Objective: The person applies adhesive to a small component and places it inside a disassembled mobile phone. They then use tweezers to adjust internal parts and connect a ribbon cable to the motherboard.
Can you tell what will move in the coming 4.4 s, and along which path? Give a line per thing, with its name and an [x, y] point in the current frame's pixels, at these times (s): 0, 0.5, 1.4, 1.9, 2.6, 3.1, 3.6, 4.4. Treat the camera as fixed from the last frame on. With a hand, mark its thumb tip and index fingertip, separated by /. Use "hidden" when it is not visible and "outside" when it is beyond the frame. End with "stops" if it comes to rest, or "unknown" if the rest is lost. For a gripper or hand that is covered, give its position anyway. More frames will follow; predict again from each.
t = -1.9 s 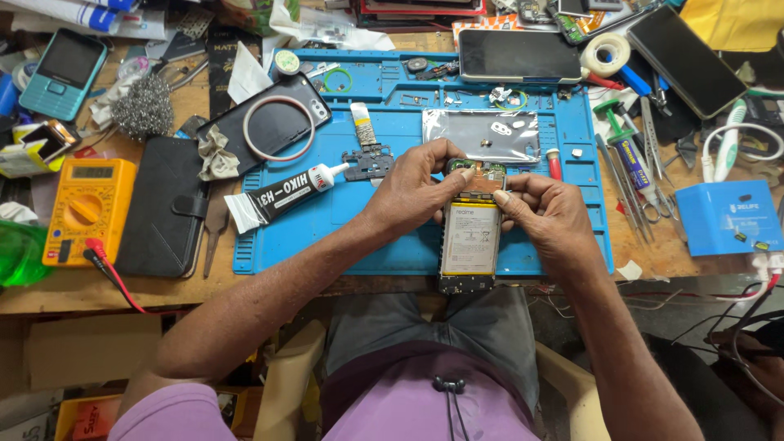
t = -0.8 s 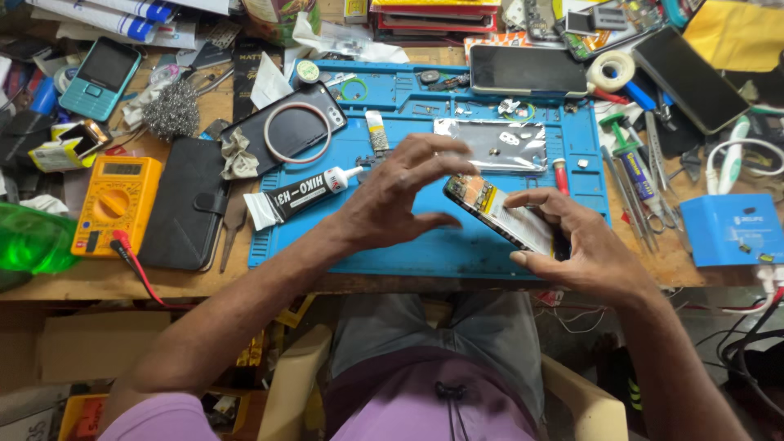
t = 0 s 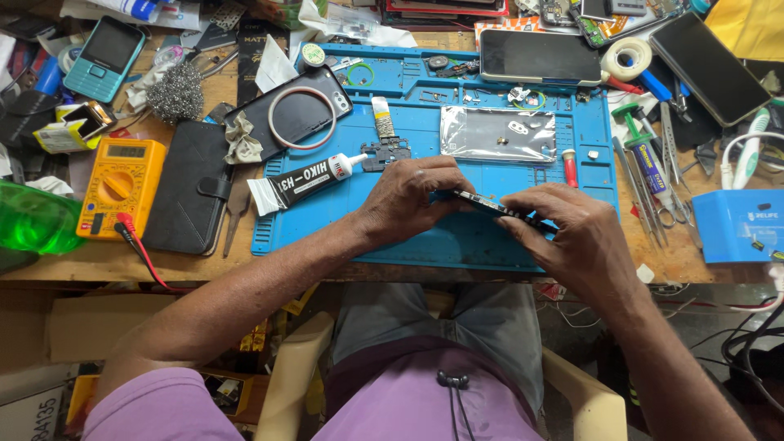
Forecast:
thin metal pry tool: [633, 194] [633, 194] [633, 194] [633, 194] [633, 194] [633, 203] [632, 215] [546, 246]
left hand: [469, 210]/[470, 196] [472, 218]/[478, 195] [422, 247]/[446, 225] [432, 272]/[464, 234] [436, 270]/[471, 236] [441, 272]/[474, 235] [439, 270]/[468, 230] [439, 272]/[467, 231]
right hand: [505, 220]/[506, 200] [507, 231]/[505, 208] [473, 246]/[476, 231] [473, 236]/[475, 224] [670, 222]/[674, 206] [664, 222]/[658, 209] [570, 225]/[586, 228] [492, 243]/[513, 234]

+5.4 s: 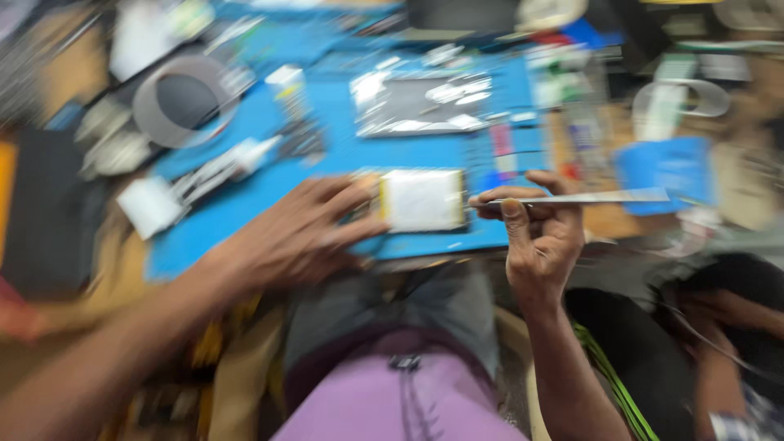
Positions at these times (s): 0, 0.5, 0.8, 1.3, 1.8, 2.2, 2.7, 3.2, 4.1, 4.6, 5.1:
thin metal pry tool: [570, 198] [586, 164] [574, 159] stops
silver tweezers: [597, 92] [597, 92] [597, 92] [615, 177] [627, 190] [580, 255] [562, 270] [505, 283] [474, 275] stops
right hand: [508, 198]/[533, 172] [620, 179]/[620, 162] [610, 131]/[616, 112] [624, 185]/[622, 172] [607, 207]/[607, 168] [520, 218]/[535, 203] [545, 234]/[515, 201] [445, 249]/[442, 230] [418, 246]/[415, 233] stops

